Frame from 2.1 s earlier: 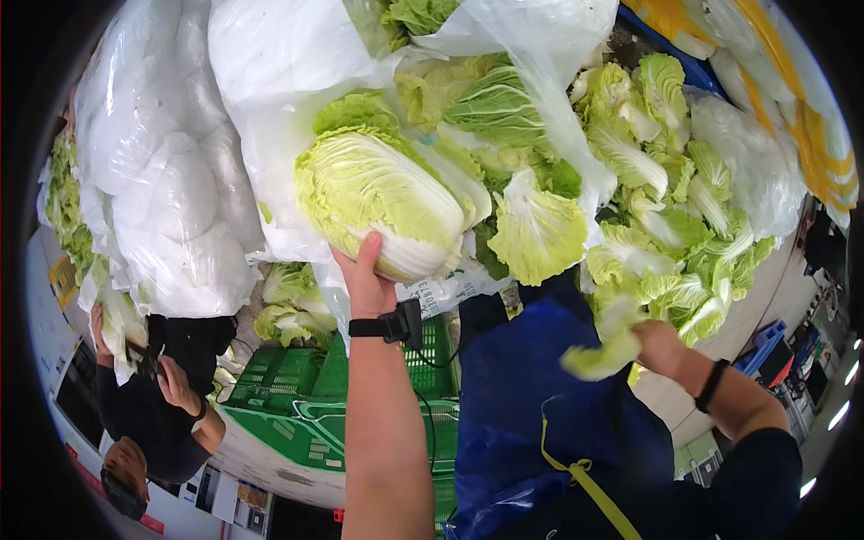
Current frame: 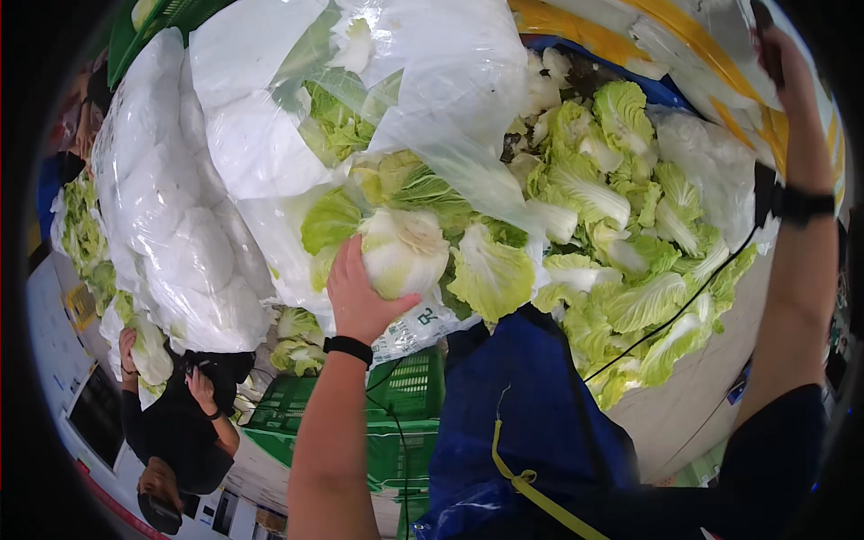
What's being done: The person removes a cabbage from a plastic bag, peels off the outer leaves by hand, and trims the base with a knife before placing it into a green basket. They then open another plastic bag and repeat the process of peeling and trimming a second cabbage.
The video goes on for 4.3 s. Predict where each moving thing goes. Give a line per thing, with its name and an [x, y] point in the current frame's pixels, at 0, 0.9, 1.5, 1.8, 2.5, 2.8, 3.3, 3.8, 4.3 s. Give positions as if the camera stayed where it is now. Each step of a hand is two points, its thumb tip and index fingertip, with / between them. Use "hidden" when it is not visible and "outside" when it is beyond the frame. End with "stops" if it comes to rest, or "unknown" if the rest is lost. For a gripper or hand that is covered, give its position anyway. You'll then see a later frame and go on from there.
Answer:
napa cabbage: [402, 254] [400, 256] [394, 253] [397, 257] [388, 272] [367, 284] [356, 282] [360, 283] [416, 353]
slotted knife with wooden handle: [764, 30] [447, 230] [422, 259] [424, 244] [401, 233] [457, 229] [375, 205] stops
left hand: [410, 301]/[353, 242] [417, 291]/[355, 247] [410, 290]/[349, 239] [415, 287]/[354, 243] [403, 294]/[345, 255] [377, 312]/[325, 266] [347, 297]/[315, 262] [341, 334]/[380, 301] [355, 350]/[362, 303]
right hand: [754, 41]/[738, 38] [485, 278]/[480, 273] [469, 303]/[480, 274] [484, 272]/[482, 259] [456, 253]/[456, 243] [495, 284]/[502, 271] [434, 230]/[433, 204] [345, 241]/[356, 221] [460, 397]/[442, 308]

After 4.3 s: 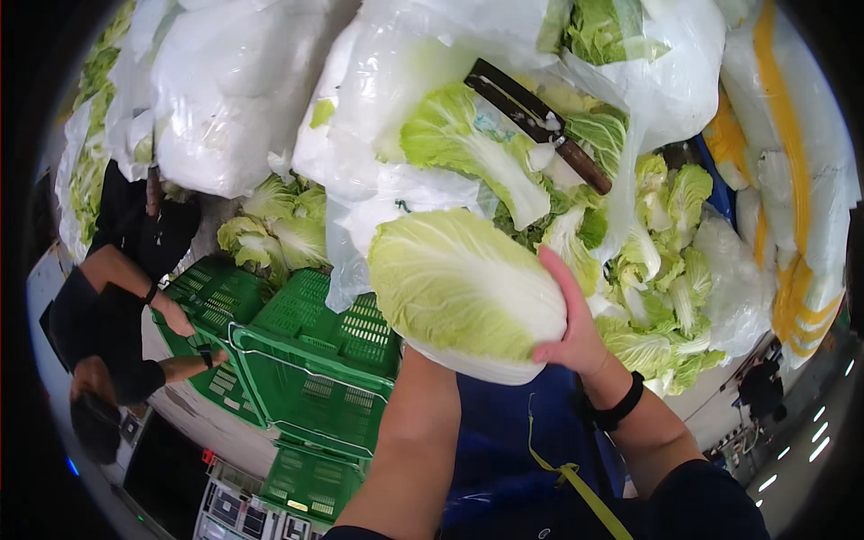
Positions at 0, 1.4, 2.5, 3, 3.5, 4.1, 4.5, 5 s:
napa cabbage: [466, 294] [360, 358] hidden hidden hidden hidden hidden hidden
slotted knife with wooden handle: [537, 121] [537, 121] [574, 115] hidden hidden hidden hidden hidden
large plastic cabbage bag: [499, 67] [499, 67] [499, 67] [499, 67] [499, 67] [499, 67] [499, 67] [537, 43]
left hand: [368, 255]/[406, 208] [345, 369]/[358, 350] [351, 329]/[348, 319] [504, 154]/[495, 140] [470, 219]/[465, 207] [336, 534]/[331, 533] [504, 244]/[505, 226] [483, 29]/outside
right hand: [528, 365]/[545, 259] [359, 379]/[366, 348] [616, 171]/[632, 150] unknown

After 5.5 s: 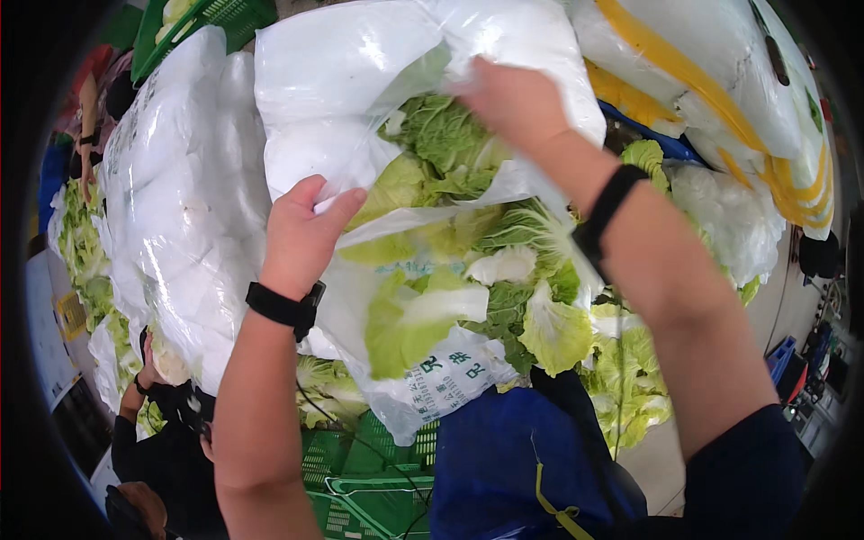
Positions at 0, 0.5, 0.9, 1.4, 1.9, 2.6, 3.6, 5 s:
napa cabbage: hidden [344, 217] [392, 240] [392, 286] [435, 300] [420, 298] [451, 316] [453, 296]
large plastic cabbage bag: [425, 162] [402, 142] [398, 134] [412, 180] stops
white wrapping paper: hidden [344, 211] [386, 234] [360, 259] [410, 261] [394, 247] [497, 253] [513, 317]
left hand: [346, 188]/[345, 194] [294, 212]/[294, 221] [307, 309]/[289, 291] [237, 313]/[244, 308] [274, 262]/[255, 247] [395, 346]/[403, 342] [409, 348]/[404, 332] [479, 317]/[397, 318]
right hand: [469, 92]/[491, 70] [379, 202]/[370, 165] [396, 254]/[441, 203] [464, 311]/[464, 284] [477, 275]/[484, 239] [417, 256]/[409, 230] [504, 335]/[522, 278] [513, 295]/[509, 271]

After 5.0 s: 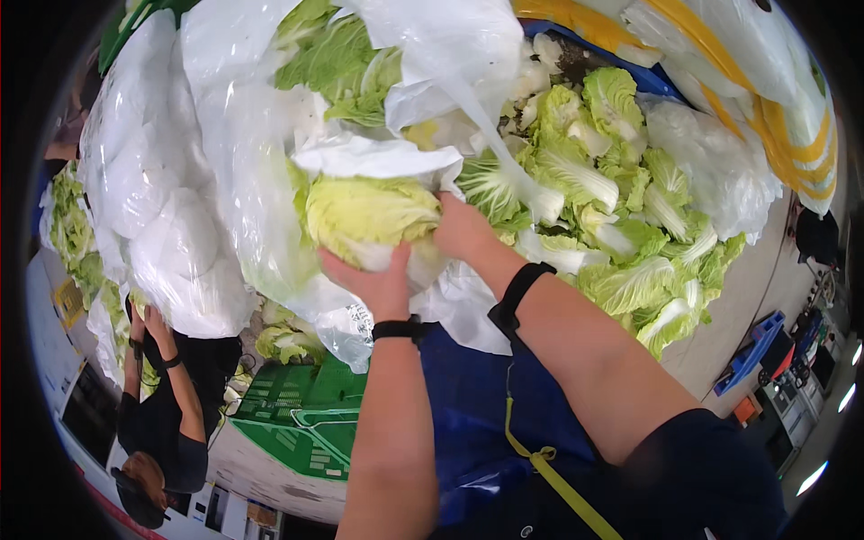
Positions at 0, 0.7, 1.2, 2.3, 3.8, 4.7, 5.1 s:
napa cabbage: [375, 223] [350, 257] [341, 261] [336, 269] [367, 235] [357, 248] [356, 245]
bunch of outer cabbage leaves: hidden [451, 151] [454, 160] [439, 225] [451, 167] [483, 189] [460, 177]
left hand: [397, 242]/[319, 247] [329, 297]/[316, 269] [324, 303]/[319, 273] [324, 297]/[308, 278] [386, 250]/[331, 247] [335, 276]/[342, 254] [321, 273]/[337, 250]
right hand: [438, 220]/[437, 196] [458, 190]/[464, 151] [369, 280]/[390, 222] [415, 223]/[425, 194] [420, 221]/[436, 205] [627, 264]/[631, 222] [419, 167]/[417, 128]

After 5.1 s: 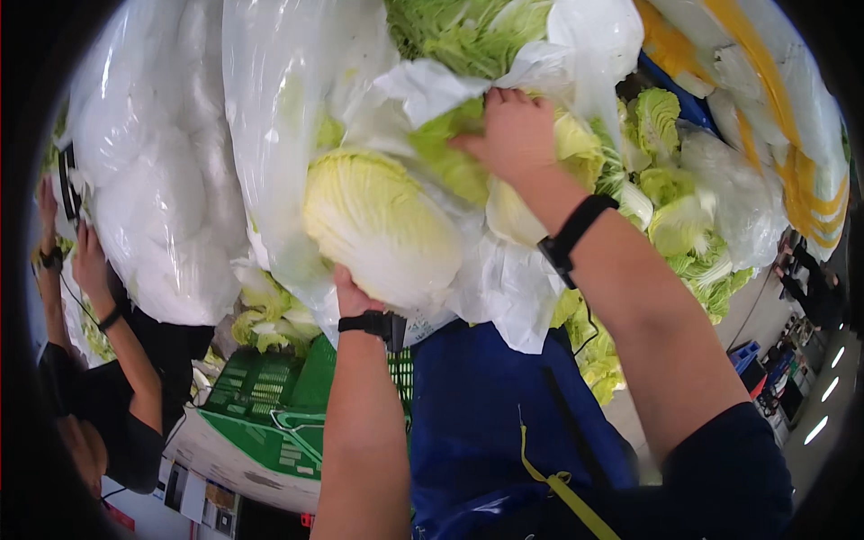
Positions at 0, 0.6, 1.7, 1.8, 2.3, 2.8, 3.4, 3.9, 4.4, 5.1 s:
napa cabbage: [381, 227] [375, 249] [414, 321] [425, 313] hidden outside outside [507, 512] [509, 522] outside
bunch of outer cabbage leaves: [520, 169] [709, 243] [764, 210] [764, 210] hidden hidden hidden hidden hidden hidden
left hand: [335, 255]/[353, 229] [367, 261]/[320, 247] [335, 309]/[394, 223] [338, 314]/[397, 223] unknown
right hand: [481, 147]/[489, 104] [747, 242]/[754, 224] [551, 347]/[552, 248] [562, 360]/[558, 248] unknown

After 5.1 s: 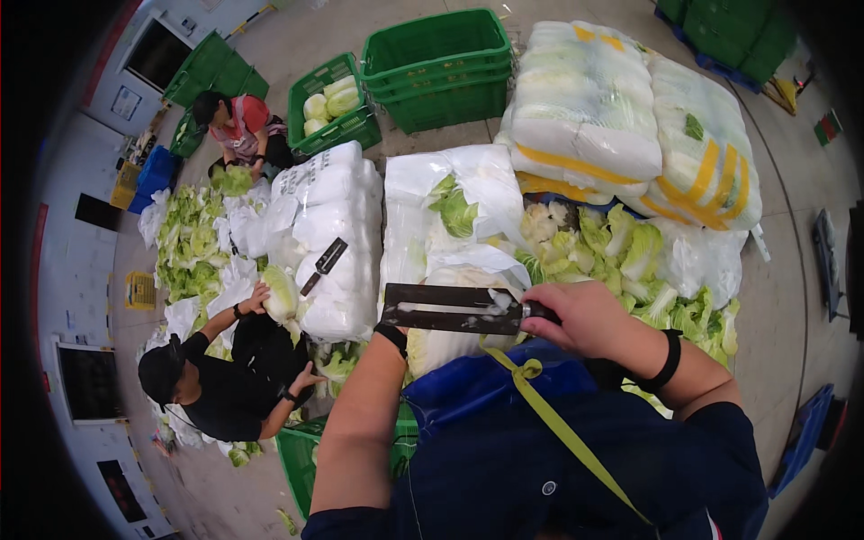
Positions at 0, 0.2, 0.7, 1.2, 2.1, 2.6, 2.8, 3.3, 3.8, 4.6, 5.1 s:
slotted knife with wooden handle: [466, 310] [460, 307] [452, 326] [602, 237] [488, 305] [493, 268] [491, 261] [513, 174] [426, 220] [459, 196] [460, 284]
napa cabbage: [456, 331] [446, 341] [441, 345] [438, 352] [441, 352] [438, 333] [446, 337] [485, 311] [475, 349] [454, 340] [445, 349]
left hand: [454, 282]/[473, 275] [438, 291]/[456, 283] [427, 279]/[450, 276] [411, 292]/[435, 292] [411, 306]/[433, 301] [413, 285]/[433, 281] [433, 303]/[445, 299] [421, 274]/[437, 279] [395, 278]/[411, 287] [395, 264]/[442, 279] [447, 279]/[468, 271]
right hand: [527, 327]/[531, 299] [517, 333]/[523, 300] [513, 349]/[528, 318] [621, 253]/[628, 250] [541, 319]/[546, 297] [546, 295]/[547, 271] [541, 279]/[540, 261] [538, 219]/[531, 224] [478, 272]/[463, 281] [499, 276]/[482, 261] [530, 298]/[515, 263]

